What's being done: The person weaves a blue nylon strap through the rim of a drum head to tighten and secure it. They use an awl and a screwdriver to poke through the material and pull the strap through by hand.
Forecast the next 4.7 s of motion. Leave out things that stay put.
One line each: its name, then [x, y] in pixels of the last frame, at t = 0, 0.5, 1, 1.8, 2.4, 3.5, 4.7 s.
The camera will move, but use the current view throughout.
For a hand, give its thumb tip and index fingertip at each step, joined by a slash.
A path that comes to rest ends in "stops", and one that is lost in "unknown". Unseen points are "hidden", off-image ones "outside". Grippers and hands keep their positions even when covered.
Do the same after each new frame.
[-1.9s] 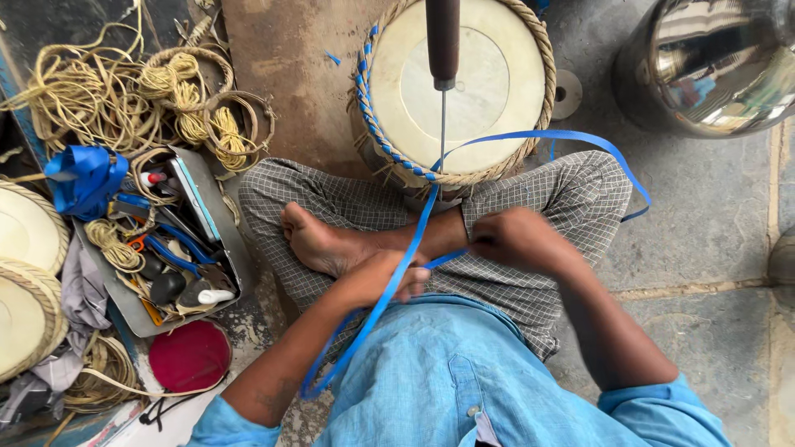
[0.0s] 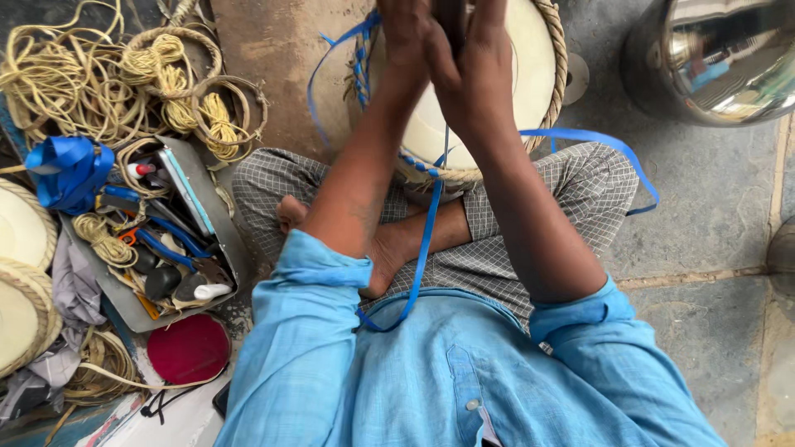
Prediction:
blue nylon strap: hidden [421, 235] [413, 248] [398, 272] [414, 260] [419, 249] [437, 214]
wooden-handled awl: [450, 37] [500, 67] [500, 278] [484, 263] stops
right hand: [452, 33]/outside [458, 43]/outside [470, 295]/[453, 269] [445, 230]/[445, 219] [403, 349]/[376, 347] [414, 321]/[415, 298] [461, 200]/[460, 166]

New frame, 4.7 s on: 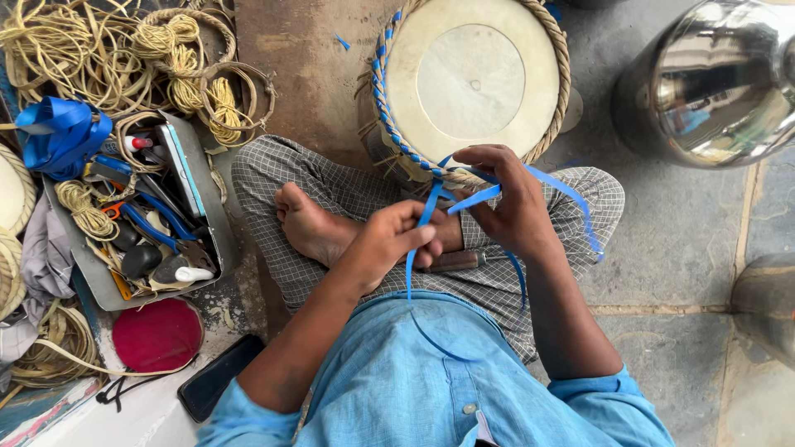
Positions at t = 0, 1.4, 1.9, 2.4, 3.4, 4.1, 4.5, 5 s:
blue nylon strap: [434, 201] [448, 211] [472, 161] [472, 149] [499, 147] [489, 135] [493, 133] [498, 129]
wooden-handled awl: [472, 258] [472, 258] [472, 258] [472, 258] [472, 258] [472, 258] [473, 256] [484, 236]
left hand: [434, 227]/[442, 220] [444, 219]/[449, 210] [453, 191]/[442, 206] [446, 196]/[428, 179] [450, 190]/[441, 166] [453, 197]/[441, 165] [458, 197]/[440, 170] [453, 194]/[442, 164]
right hand: [459, 188]/[462, 154] [653, 103]/[639, 109] [494, 141]/[514, 139] [468, 171]/[482, 160] [457, 169]/[465, 160] [522, 214]/[528, 220] [551, 242]/[581, 246] [550, 231]/[539, 221]

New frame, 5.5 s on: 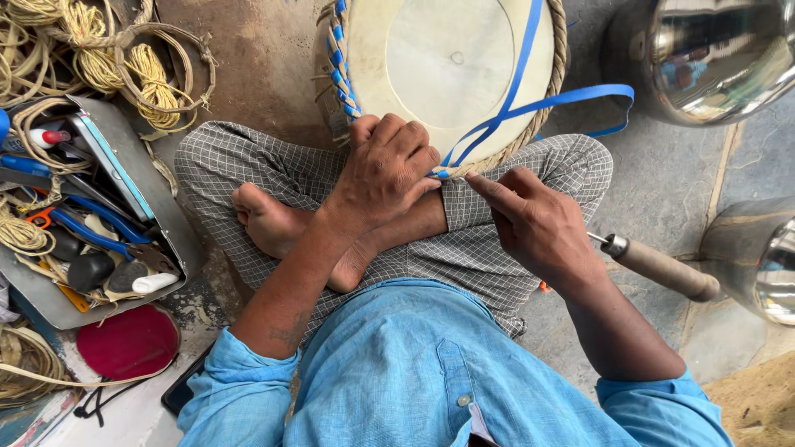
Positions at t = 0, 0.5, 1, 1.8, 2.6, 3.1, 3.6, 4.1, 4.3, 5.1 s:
blue nylon strap: [499, 118] [500, 116] [501, 109] [508, 101] [559, 63] [644, 88] [583, 142] [500, 143] [504, 209] [410, 204]
wooden-handled awl: [617, 247] [637, 208] [550, 243] [474, 278] [492, 294] stops
drum with blue-laced braided rim: [451, 62] [440, 49] [428, 46] [457, 62] [493, 84] stops
left hand: [438, 189]/[434, 161] [438, 179]/[430, 161] [435, 177]/[428, 160] [442, 191]/[432, 169] [490, 85]/[490, 76] [579, 91]/[645, 60] [501, 14]/outside [514, 188]/[515, 168] [406, 108]/[426, 107] [481, 226]/[471, 222]
right hand: [492, 207]/[467, 178] [497, 196]/[462, 166] [470, 186]/[457, 168] [455, 280]/[448, 277] [551, 131]/[559, 126] [667, 109]/[650, 126] [621, 292]/[612, 274] [520, 223]/[508, 209] [518, 232]/[507, 217] [481, 231]/[469, 217]

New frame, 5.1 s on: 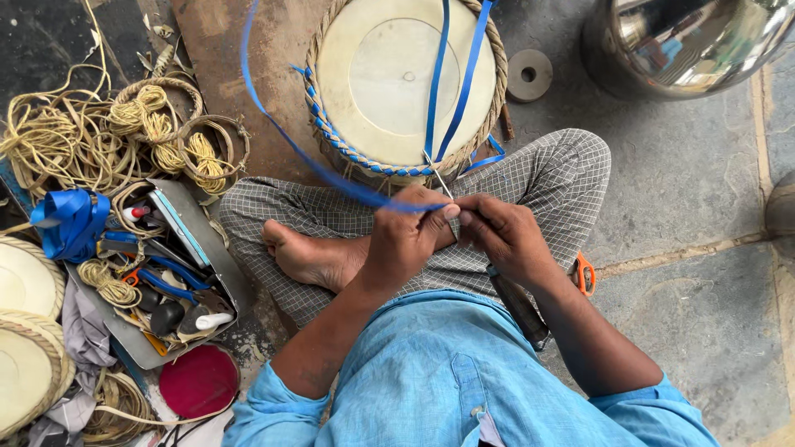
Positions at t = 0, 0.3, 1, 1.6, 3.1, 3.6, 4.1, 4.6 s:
blue nylon strap: [391, 205] [376, 214] [338, 147] [335, 129] [393, 124] [498, 246] [436, 191] [443, 220]
wooden-handled awl: [502, 283] [502, 283] [482, 269] [497, 273] [441, 265] [436, 259] stops
left hand: [453, 209]/[445, 209] [453, 198]/[441, 203] [401, 149]/[397, 151] [405, 148]/[398, 145] [430, 157]/[414, 158] [423, 147]/[417, 148] [425, 154]/[407, 156] [424, 158]/[406, 159]
right hand: [466, 219]/[454, 209] [474, 214]/[467, 204] [468, 284]/[462, 248] [488, 281]/[466, 256] [442, 240]/[441, 222] [585, 318]/[589, 328] [445, 199]/[447, 200] [509, 226]/[505, 200]

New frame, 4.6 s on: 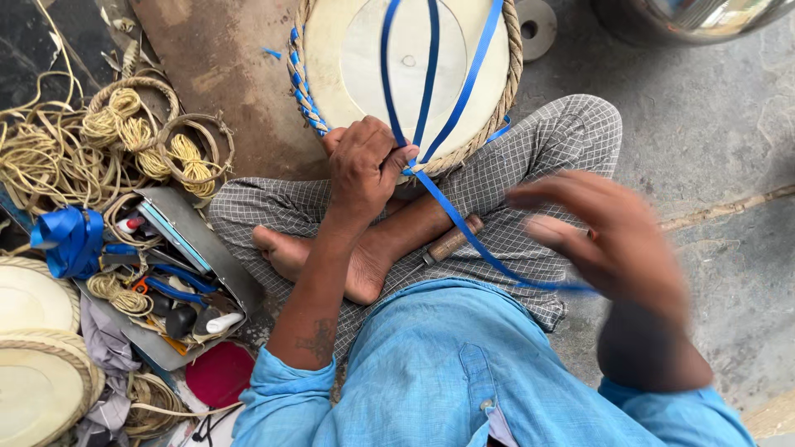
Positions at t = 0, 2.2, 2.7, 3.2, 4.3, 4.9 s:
blue nylon strap: [445, 205] [420, 207] stops
wooden-handled awl: [441, 248] [449, 255] [546, 254] [496, 231] [595, 101] [530, 266]
drum with blue-laced braided rim: [405, 60] hidden hidden [366, 101] [378, 87] [366, 82]
right hand: [513, 231]/[509, 196] [448, 259]/[452, 249] [456, 274]/[462, 266] [513, 254]/[481, 224] [476, 156]/[446, 164] [472, 223]/[434, 185]

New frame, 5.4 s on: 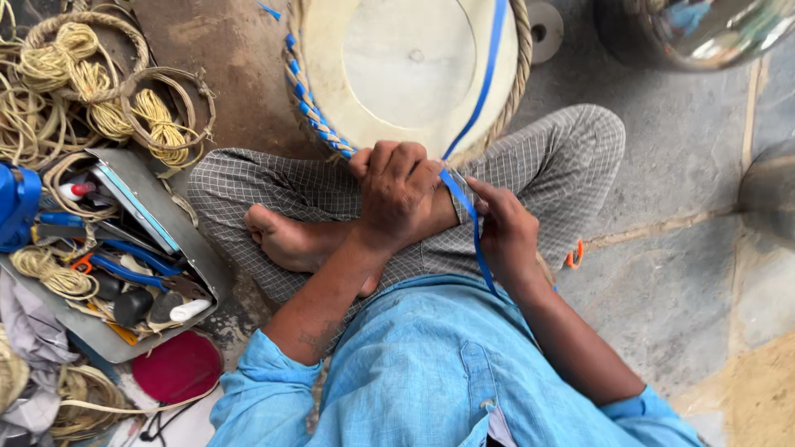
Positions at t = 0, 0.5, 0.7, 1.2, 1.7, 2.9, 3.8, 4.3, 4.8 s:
blue nylon strap: [460, 196] [460, 196] [460, 196] [460, 196] [466, 197] [465, 76] [500, 173] [508, 211] [468, 176]
wooden-handled awl: [537, 261] [461, 211] [488, 217] [491, 240] [472, 249] [494, 254] stops
left hand: [435, 175]/[437, 167] [433, 160]/[434, 158] [430, 164]/[434, 155] [433, 168]/[434, 160] [479, 108]/[469, 91] [544, 148]/[536, 114] [492, 142]/[501, 136] [509, 170]/[499, 170] [433, 133]/[417, 131]
right hand: [480, 206]/[468, 180] [472, 191]/[464, 173] [485, 240]/[482, 198] [494, 271]/[493, 242] [464, 268]/[456, 252] [554, 176]/[542, 177] [514, 190]/[505, 188] [501, 179]/[491, 174] [483, 263]/[465, 224]

